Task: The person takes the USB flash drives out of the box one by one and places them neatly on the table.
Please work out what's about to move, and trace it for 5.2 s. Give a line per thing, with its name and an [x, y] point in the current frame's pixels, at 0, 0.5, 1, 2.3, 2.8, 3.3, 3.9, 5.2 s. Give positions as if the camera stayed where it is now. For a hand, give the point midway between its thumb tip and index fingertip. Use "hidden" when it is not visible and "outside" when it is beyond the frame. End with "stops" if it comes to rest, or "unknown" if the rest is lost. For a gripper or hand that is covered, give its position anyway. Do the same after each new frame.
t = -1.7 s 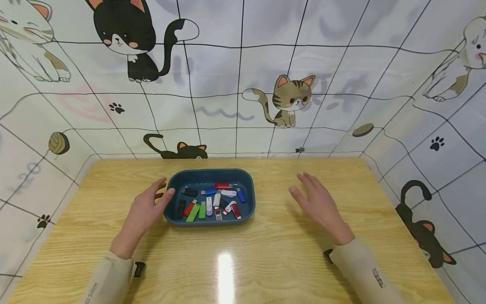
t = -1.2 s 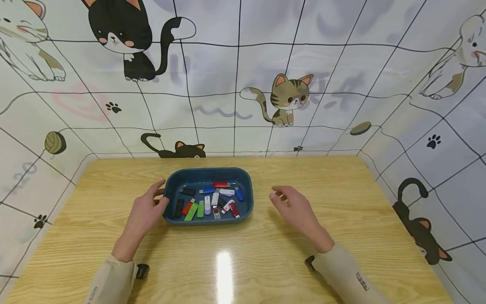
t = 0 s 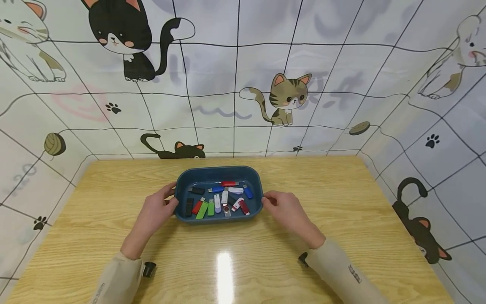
dark blue plastic box: [219, 194] [235, 191] [243, 190] stops
dark red USB drive: [244, 207] [244, 207] [244, 207] hidden hidden hidden [270, 185] [307, 193]
left hand: [178, 190] [196, 188] [206, 187] stops
right hand: [265, 200] [281, 194] [289, 190] [267, 196] [267, 199] [267, 198] [269, 186] [311, 193]

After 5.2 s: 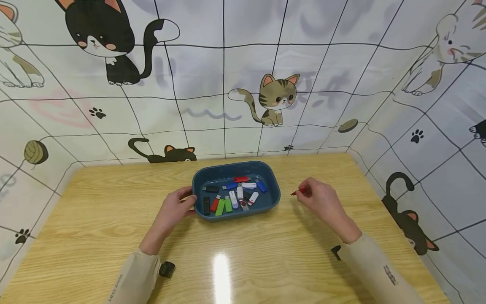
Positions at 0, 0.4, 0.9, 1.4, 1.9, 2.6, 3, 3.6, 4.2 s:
dark red USB drive: [298, 193] [300, 197] [303, 203] [303, 207] [303, 209] stops
right hand: [303, 192] [303, 198] [307, 206] [308, 212] [306, 214] [303, 198] [275, 188] [249, 196] [245, 208]

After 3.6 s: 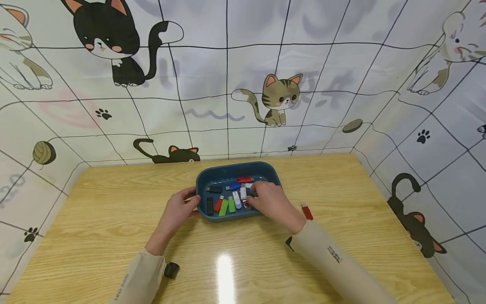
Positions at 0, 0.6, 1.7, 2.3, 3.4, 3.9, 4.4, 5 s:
red and silver swivel USB drive: [247, 204] hidden [247, 198] [269, 190] [316, 199] [316, 204] [315, 206] [315, 208]
right hand: [252, 197] [248, 208] [254, 205] [272, 195] [319, 203] [319, 209] stops

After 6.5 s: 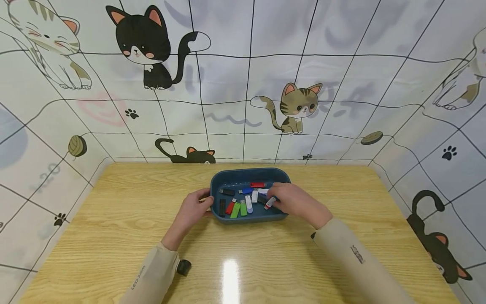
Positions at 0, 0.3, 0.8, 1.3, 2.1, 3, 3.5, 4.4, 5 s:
white and red swivel USB drive: [270, 203] [269, 204] hidden hidden [267, 200] [297, 192] [314, 196] [338, 205] [340, 213]
right hand: [273, 204] [271, 205] [271, 208] [270, 209] [270, 201] [298, 196] [317, 197] [341, 209] [344, 216]

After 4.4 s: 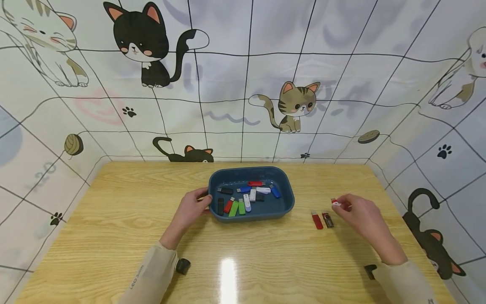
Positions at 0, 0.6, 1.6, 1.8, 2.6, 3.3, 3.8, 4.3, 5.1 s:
white and red swivel USB drive: [336, 203] [338, 211] [338, 217] stops
right hand: [338, 207] [342, 214] [341, 219] [341, 220] [341, 216] [308, 189] [270, 190] [260, 195] [259, 199]

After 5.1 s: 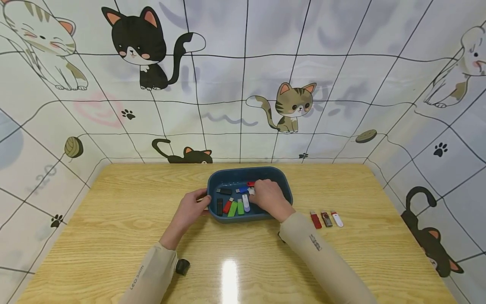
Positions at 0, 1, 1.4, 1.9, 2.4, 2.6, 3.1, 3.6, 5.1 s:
white USB drive: [251, 191] [258, 187] [273, 185] [297, 186] [319, 190] [324, 192] [338, 196] [348, 204] [346, 214]
right hand: [258, 199] [263, 192] [276, 189] [300, 189] [321, 192] [327, 194] [341, 199] [352, 206] [350, 216]

